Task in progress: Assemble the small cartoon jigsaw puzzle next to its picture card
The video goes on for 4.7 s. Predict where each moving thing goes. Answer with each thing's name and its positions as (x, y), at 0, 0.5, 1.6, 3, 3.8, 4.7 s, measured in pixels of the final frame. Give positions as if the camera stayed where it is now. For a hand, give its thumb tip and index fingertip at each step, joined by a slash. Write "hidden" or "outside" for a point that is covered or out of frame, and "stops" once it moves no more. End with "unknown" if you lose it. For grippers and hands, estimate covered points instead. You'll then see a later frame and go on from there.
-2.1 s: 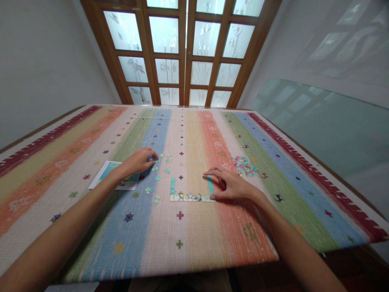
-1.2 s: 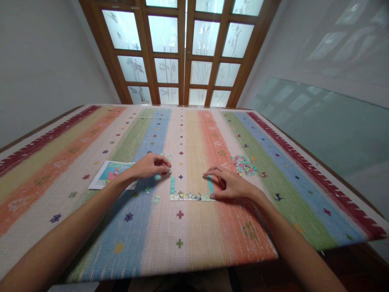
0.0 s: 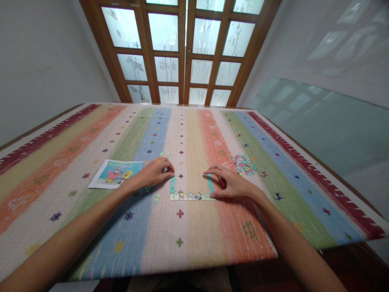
left hand: (174, 175)/(171, 175) (174, 176)/(171, 177) (169, 190)/(171, 166) (155, 161)/(152, 164) (160, 157)/(162, 157) (153, 170)/(154, 169)
right hand: (212, 196)/(202, 177) (212, 196)/(202, 175) (213, 195)/(203, 171) (215, 171)/(210, 169) (214, 172)/(209, 171) (213, 173)/(208, 172)

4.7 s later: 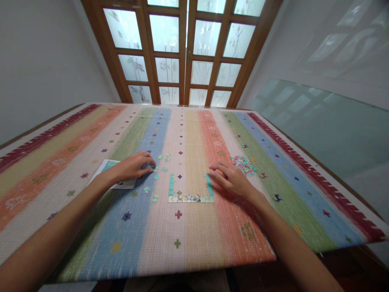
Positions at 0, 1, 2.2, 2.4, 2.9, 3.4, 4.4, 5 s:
turquoise puzzle piece: (155, 199) (155, 199) (163, 178) (163, 179) (161, 184) stops
left hand: (152, 170)/(153, 170) (153, 203)/(154, 200) (162, 180)/(161, 177) (161, 182)/(161, 179) (158, 183)/(157, 182) (146, 192)/(143, 190) (161, 162)/(163, 161) (164, 161)/(168, 162)

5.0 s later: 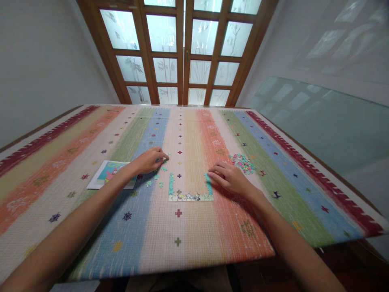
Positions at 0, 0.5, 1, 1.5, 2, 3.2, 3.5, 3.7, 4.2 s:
turquoise puzzle piece: (167, 159) (166, 158) (167, 160) (177, 172) (178, 175) stops
left hand: (163, 161)/(168, 161) (166, 161)/(166, 161) (165, 162)/(166, 162) (175, 170)/(174, 172) (175, 172)/(173, 175) (170, 181)/(173, 180) stops
right hand: (210, 174)/(209, 177) (210, 174)/(209, 178) (210, 174)/(209, 178) (210, 174)/(208, 178) (210, 175)/(209, 178) (211, 175)/(208, 178) (210, 175)/(208, 178) (210, 175)/(208, 178) (208, 187)/(204, 174)

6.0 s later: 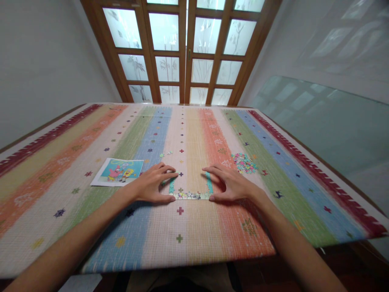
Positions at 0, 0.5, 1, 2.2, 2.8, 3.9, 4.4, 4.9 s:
turquoise puzzle piece: (162, 155) (162, 155) (162, 155) (161, 156) (170, 164) (183, 174) (186, 177) (185, 177)
left hand: (173, 200)/(180, 177) (169, 189)/(174, 167) (147, 166)/(153, 165) (160, 158)/(158, 156) (170, 166)/(168, 165) (183, 177)/(183, 176) stops

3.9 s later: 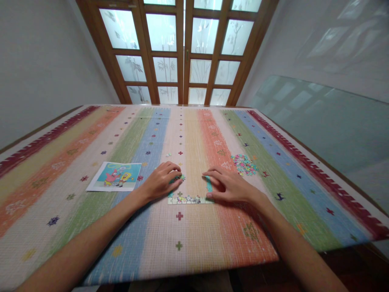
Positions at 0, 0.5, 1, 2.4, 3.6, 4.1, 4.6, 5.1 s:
left hand: (182, 180)/(182, 179) (184, 183)/(185, 182) (183, 182)/(185, 180) (154, 173)/(153, 171) (155, 170)/(153, 171) (153, 169)/(153, 169) (157, 178)/(156, 178) (161, 188)/(160, 185)

